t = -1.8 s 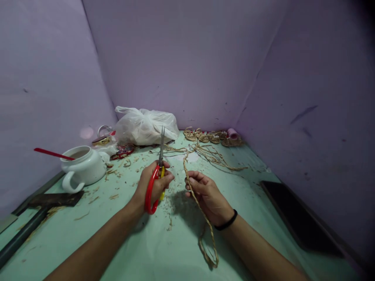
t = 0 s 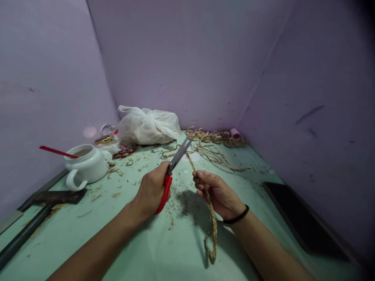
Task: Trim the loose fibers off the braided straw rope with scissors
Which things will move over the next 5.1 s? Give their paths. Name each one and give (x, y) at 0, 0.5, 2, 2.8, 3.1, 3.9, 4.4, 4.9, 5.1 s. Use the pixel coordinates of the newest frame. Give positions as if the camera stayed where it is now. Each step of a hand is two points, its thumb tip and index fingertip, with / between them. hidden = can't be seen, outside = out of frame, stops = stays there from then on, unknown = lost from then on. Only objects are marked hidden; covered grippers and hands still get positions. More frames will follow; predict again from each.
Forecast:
scissors with red and yellow handles: (169, 172) (175, 174) (171, 173) (172, 172) (172, 172) (176, 174) (176, 176) (175, 176) (168, 171)
braided straw rope: (206, 194) (209, 193) (214, 193) (215, 194) (215, 194) (210, 197) stops
left hand: (169, 179)/(175, 170) (166, 178)/(174, 169) (164, 180)/(172, 178) (164, 177)/(172, 166) (164, 178)/(172, 172) (169, 180)/(176, 166) (169, 181)/(175, 167) (168, 183)/(174, 176) (162, 177)/(169, 176)
right hand: (196, 173)/(194, 175) (200, 173)/(196, 164) (205, 167)/(201, 162) (206, 166)/(206, 169) (206, 165)/(204, 163) (201, 168)/(203, 173) (200, 168)/(201, 174) (201, 168)/(198, 165) (202, 168)/(198, 164)

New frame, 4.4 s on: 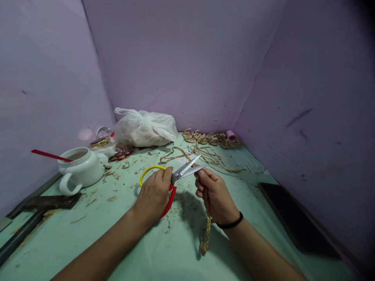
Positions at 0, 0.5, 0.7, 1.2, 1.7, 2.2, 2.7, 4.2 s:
scissors with red and yellow handles: (173, 178) (172, 178) (165, 173) (171, 176) (155, 163) (156, 150) (171, 156) hidden
braided straw rope: (206, 200) (206, 200) (206, 200) (206, 200) (202, 200) (176, 193) (184, 183) (178, 180)
left hand: (165, 184)/(172, 169) (164, 185)/(171, 178) (159, 180)/(165, 178) (163, 182)/(171, 170) (168, 170)/(164, 165) (169, 153)/(165, 147) (185, 160)/(178, 157) unknown
right hand: (197, 170)/(197, 176) (197, 170)/(194, 168) (198, 170)/(194, 166) (199, 170)/(198, 174) (191, 173)/(187, 172) (175, 192)/(169, 194) (183, 182)/(180, 186) (176, 189)/(174, 195)

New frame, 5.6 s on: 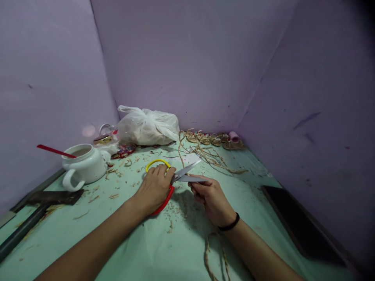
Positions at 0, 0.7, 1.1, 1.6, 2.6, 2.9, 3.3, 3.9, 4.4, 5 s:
scissors with red and yellow handles: (174, 177) (174, 177) (174, 178) (168, 170) (174, 177) (173, 177) (172, 178) (166, 171) (169, 173) (169, 173)
braided straw rope: (190, 176) (192, 184) (193, 187) (192, 178) (188, 175) (188, 176) (190, 179) (192, 178) (192, 179) (184, 182)
left hand: (166, 180)/(175, 171) (169, 178)/(173, 176) (170, 177)/(173, 177) (162, 175)/(170, 173) (168, 181)/(176, 172) (167, 180)/(174, 175) (166, 183)/(173, 180) (161, 179)/(171, 170) (163, 179)/(172, 170) (184, 187)/(178, 174)
right hand: (191, 186)/(187, 180) (192, 189)/(186, 181) (194, 189)/(190, 183) (194, 179)/(189, 178) (190, 184)/(183, 177) (190, 184)/(184, 179) (191, 182)/(191, 186) (192, 184)/(187, 172) (192, 184)/(188, 174) (183, 189)/(184, 184)

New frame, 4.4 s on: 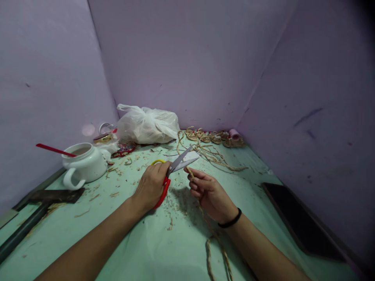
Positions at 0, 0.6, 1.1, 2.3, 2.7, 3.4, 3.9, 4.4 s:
scissors with red and yellow handles: (169, 171) (169, 171) (175, 176) (175, 176) (175, 176) (172, 174) (175, 179) (175, 179)
braided straw rope: (192, 176) (184, 180) (191, 180) (190, 174) (192, 175) (185, 182) (189, 186) (189, 186)
left hand: (163, 177)/(172, 168) (184, 184)/(178, 171) (185, 185)/(183, 181) (168, 177)/(174, 172) (168, 178)/(172, 178) (189, 190)/(181, 178) (189, 197)/(184, 185) (188, 198)/(183, 185)
right hand: (192, 181)/(188, 172) (183, 187)/(185, 181) (190, 179)/(188, 174) (192, 180)/(187, 175) (194, 184)/(189, 177) (185, 188)/(185, 181) (192, 178)/(192, 171) (192, 180)/(192, 169)

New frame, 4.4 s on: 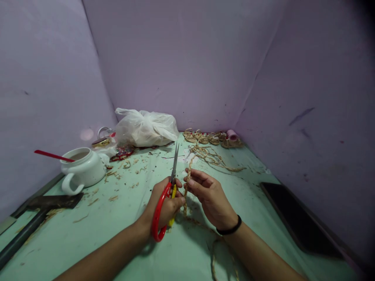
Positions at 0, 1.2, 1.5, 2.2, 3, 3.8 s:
scissors with red and yellow handles: (172, 182) (173, 178) (173, 179) (161, 173) (166, 173) (170, 176)
braided straw rope: (186, 188) (190, 178) (190, 180) (188, 180) stops
left hand: (186, 200)/(181, 188) (166, 178)/(172, 173) (165, 179)/(171, 177) (157, 182)/(166, 177) (160, 181)/(171, 173) (163, 177)/(171, 170)
right hand: (188, 182)/(189, 171) (193, 188)/(186, 177) (193, 190)/(184, 179) (189, 180)/(187, 179) (188, 189)/(182, 177) (191, 193)/(186, 186)

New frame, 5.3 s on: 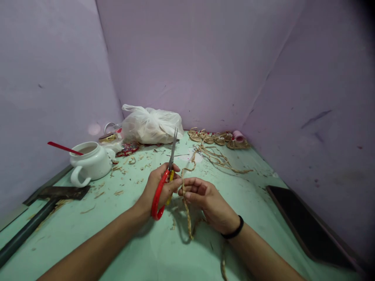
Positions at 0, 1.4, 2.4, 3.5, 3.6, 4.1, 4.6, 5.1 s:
scissors with red and yellow handles: (170, 169) (186, 187) (189, 193) (186, 187) (184, 184) (184, 185) (183, 183) (182, 182)
braided straw rope: (184, 194) (199, 193) (205, 187) (198, 183) (194, 184) (190, 190) (194, 190) (193, 187)
left hand: (183, 180)/(178, 173) (195, 204)/(194, 196) (199, 209)/(196, 205) (199, 198)/(193, 196) (197, 195)/(192, 194) (196, 197)/(195, 194) (196, 197)/(192, 192) (195, 194)/(190, 191)
right hand: (184, 194)/(182, 184) (212, 162)/(207, 167) (220, 161)/(219, 162) (216, 159)/(214, 165) (211, 163)/(207, 170) (191, 184)/(189, 182) (195, 180)/(195, 180) (196, 178)/(197, 179)

